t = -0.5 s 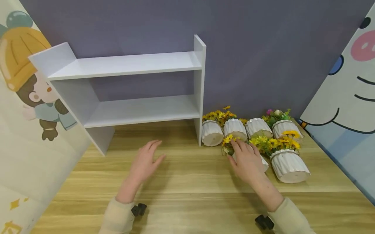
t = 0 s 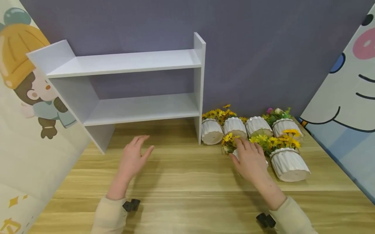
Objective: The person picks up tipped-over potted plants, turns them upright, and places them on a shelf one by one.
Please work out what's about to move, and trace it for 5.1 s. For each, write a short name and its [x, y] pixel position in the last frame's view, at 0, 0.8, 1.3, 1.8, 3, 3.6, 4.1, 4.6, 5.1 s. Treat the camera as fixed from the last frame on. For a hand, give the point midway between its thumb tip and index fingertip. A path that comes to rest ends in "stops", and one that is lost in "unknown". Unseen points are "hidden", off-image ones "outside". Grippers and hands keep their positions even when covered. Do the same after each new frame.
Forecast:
left hand: [152, 142] [124, 130] [104, 121] [78, 118] [70, 110] [63, 102] [64, 104] [68, 110] [70, 112]
right hand: [236, 147] [239, 150] [240, 149] [240, 149] [241, 153] [240, 155] [239, 155] [240, 156] [245, 158]

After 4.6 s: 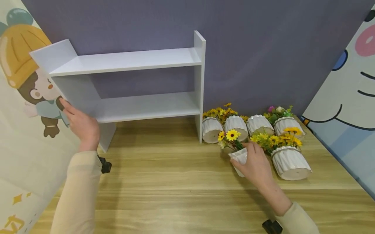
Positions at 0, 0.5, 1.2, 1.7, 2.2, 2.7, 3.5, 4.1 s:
white pot with sunflowers and a pink rose: [238, 155] [241, 157] [235, 158] [236, 159] [236, 160] [237, 161] [237, 162] [235, 164]
right hand: [241, 154] [246, 156] [241, 154] [242, 161] [243, 157] [242, 158] [240, 159] [242, 166]

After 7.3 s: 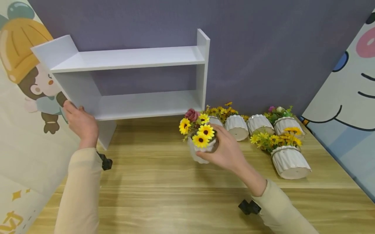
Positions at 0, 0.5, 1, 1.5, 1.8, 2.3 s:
white pot with sunflowers and a pink rose: [200, 140] [186, 126] [177, 120] [161, 115] [145, 102] [127, 83]
right hand: [204, 139] [190, 125] [181, 121] [165, 114] [149, 103] [132, 83]

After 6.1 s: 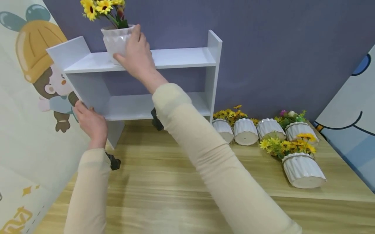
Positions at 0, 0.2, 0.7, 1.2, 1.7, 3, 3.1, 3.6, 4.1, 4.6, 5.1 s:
right hand: [126, 36] [130, 41] [135, 52] [148, 64] [177, 89] [235, 130] [240, 132] [259, 137] [274, 139] [286, 141] [299, 154]

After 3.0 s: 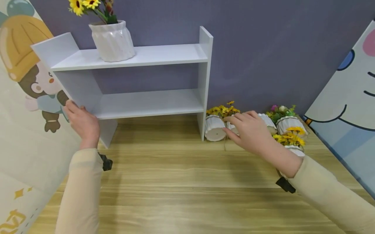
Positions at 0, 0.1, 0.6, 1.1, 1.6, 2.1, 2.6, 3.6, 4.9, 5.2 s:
white pot with yellow and orange daisies: [292, 146] [292, 146] [292, 146] [292, 146] [292, 146] [292, 146] [290, 154] [290, 152] [279, 145] [278, 148]
right hand: [227, 126] [232, 127] [250, 132] [265, 133] [277, 135] [289, 148] [285, 156] [288, 157] [279, 156] [278, 156]

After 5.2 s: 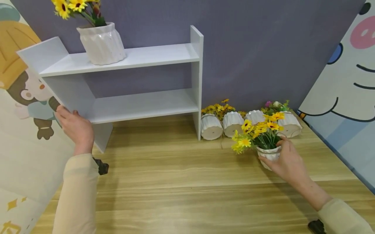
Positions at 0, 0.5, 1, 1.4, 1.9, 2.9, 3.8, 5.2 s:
white pot with yellow and orange daisies: [267, 146] [262, 145] [276, 149] [276, 150] [274, 149] [247, 139] [222, 109] [166, 47]
right hand: [273, 152] [269, 153] [284, 157] [282, 158] [280, 157] [256, 145] [230, 113] [173, 50]

